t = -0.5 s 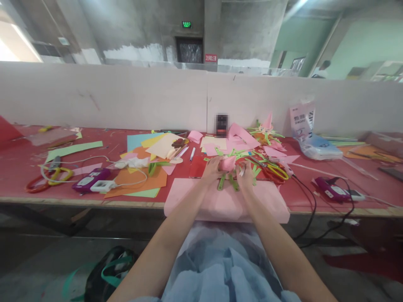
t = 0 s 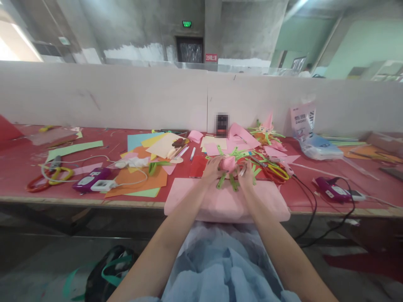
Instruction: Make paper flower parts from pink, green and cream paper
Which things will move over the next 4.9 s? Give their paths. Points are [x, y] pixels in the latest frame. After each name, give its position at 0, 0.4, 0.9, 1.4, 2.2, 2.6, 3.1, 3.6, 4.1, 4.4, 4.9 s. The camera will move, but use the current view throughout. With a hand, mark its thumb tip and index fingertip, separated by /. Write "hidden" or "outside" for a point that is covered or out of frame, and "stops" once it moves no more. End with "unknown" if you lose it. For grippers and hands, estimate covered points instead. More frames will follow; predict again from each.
left hand: [225, 171]/[226, 158] [227, 169]/[223, 156] [226, 166]/[221, 153] [227, 168]/[226, 155] [227, 168]/[221, 152] [225, 164]/[218, 150] [227, 171]/[227, 155] [230, 173]/[230, 157] [231, 172]/[230, 157] [232, 174]/[230, 157] [225, 163]/[222, 150]
right hand: [238, 165]/[241, 163] [239, 163]/[241, 164] [241, 163]/[242, 162] [246, 163]/[248, 163] [233, 167]/[238, 158] [235, 165]/[238, 159] [246, 163]/[247, 159] [241, 164]/[243, 164] [241, 166]/[243, 164] [243, 165]/[245, 163] [238, 164]/[240, 164]

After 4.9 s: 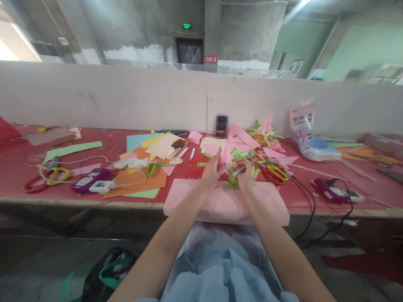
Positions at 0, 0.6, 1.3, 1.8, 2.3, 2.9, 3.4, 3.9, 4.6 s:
left hand: [224, 164]/[222, 151] [223, 170]/[219, 154] [224, 170]/[219, 160] [224, 169]/[221, 161] stops
right hand: [237, 165]/[239, 165] [238, 165]/[237, 164] [231, 168]/[230, 165] [231, 170]/[230, 168] [231, 169]/[230, 169] [229, 170]/[228, 167] [228, 170]/[227, 169] [229, 170]/[227, 170] [231, 169]/[231, 170]

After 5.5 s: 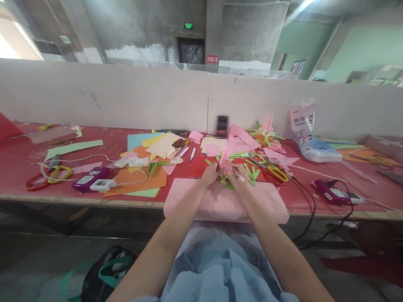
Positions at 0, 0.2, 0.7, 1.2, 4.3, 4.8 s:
pink paper flower with green strips: [225, 165] [225, 166] [226, 165] [225, 165] [217, 156] [222, 160]
left hand: [224, 169]/[222, 163] [224, 169]/[222, 163] [224, 169]/[222, 163] [223, 168]/[222, 163] [215, 157]/[213, 152] [219, 160]/[218, 156]

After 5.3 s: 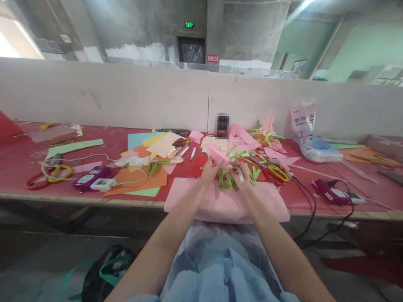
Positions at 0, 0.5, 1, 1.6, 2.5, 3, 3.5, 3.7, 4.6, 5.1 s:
pink paper flower with green strips: [221, 160] [219, 159] [219, 159] [222, 159] [222, 161] [225, 161] [228, 156] [235, 149] [245, 150] [245, 150]
small white glue tube: [241, 176] [231, 180] [241, 176] hidden hidden hidden [247, 162] [249, 153] hidden hidden
left hand: [222, 161]/[219, 155] [218, 159]/[215, 158] [217, 158]/[214, 155] [222, 161]/[218, 153] [225, 164]/[218, 156] [228, 165]/[219, 151] [223, 164]/[216, 153] [219, 165]/[215, 156] [220, 172]/[219, 166] [222, 174]/[221, 168]
right hand: [229, 169]/[233, 167] [225, 171]/[228, 169] [233, 167]/[236, 166] [239, 163]/[237, 165] [234, 165]/[231, 168] unknown

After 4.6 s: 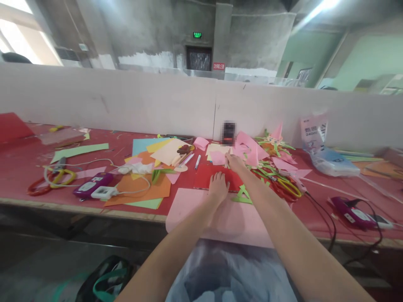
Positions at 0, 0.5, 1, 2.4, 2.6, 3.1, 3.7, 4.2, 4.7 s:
small white glue tube: hidden hidden hidden [248, 166] [255, 177] [251, 178] hidden hidden hidden
cream paper sheet with cut edge: [218, 150] [218, 150] [219, 152] [234, 162] [239, 170] [234, 174] [231, 179] [230, 174] [231, 169]
left hand: [227, 182]/[226, 175] [229, 184]/[228, 177] [229, 186]/[228, 178] [225, 174]/[226, 171] [226, 172]/[225, 166] [217, 178]/[228, 172] [217, 183]/[227, 182] [227, 182]/[228, 182] [222, 170]/[222, 172]
right hand: [228, 163]/[225, 160] [227, 163]/[225, 158] [232, 163]/[230, 159] [245, 158]/[250, 163] [252, 171]/[257, 175] [251, 174]/[253, 174] [261, 175]/[265, 169] [254, 179]/[252, 175] [245, 172]/[245, 167]

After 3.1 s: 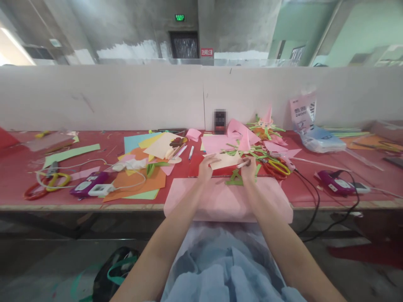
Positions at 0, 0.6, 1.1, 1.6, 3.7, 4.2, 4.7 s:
cream paper sheet with cut edge: [225, 160] [223, 166] [221, 162] [222, 156] [214, 155] stops
left hand: [210, 167]/[220, 160] [211, 171]/[220, 170] [220, 169]/[221, 170] [215, 159]/[215, 161] [219, 157]/[216, 155] unknown
right hand: [242, 160]/[245, 160] [252, 160]/[256, 154] [247, 165]/[244, 161] [236, 158]/[237, 154] [230, 162]/[233, 156] [230, 162]/[233, 166] [229, 161]/[230, 165]

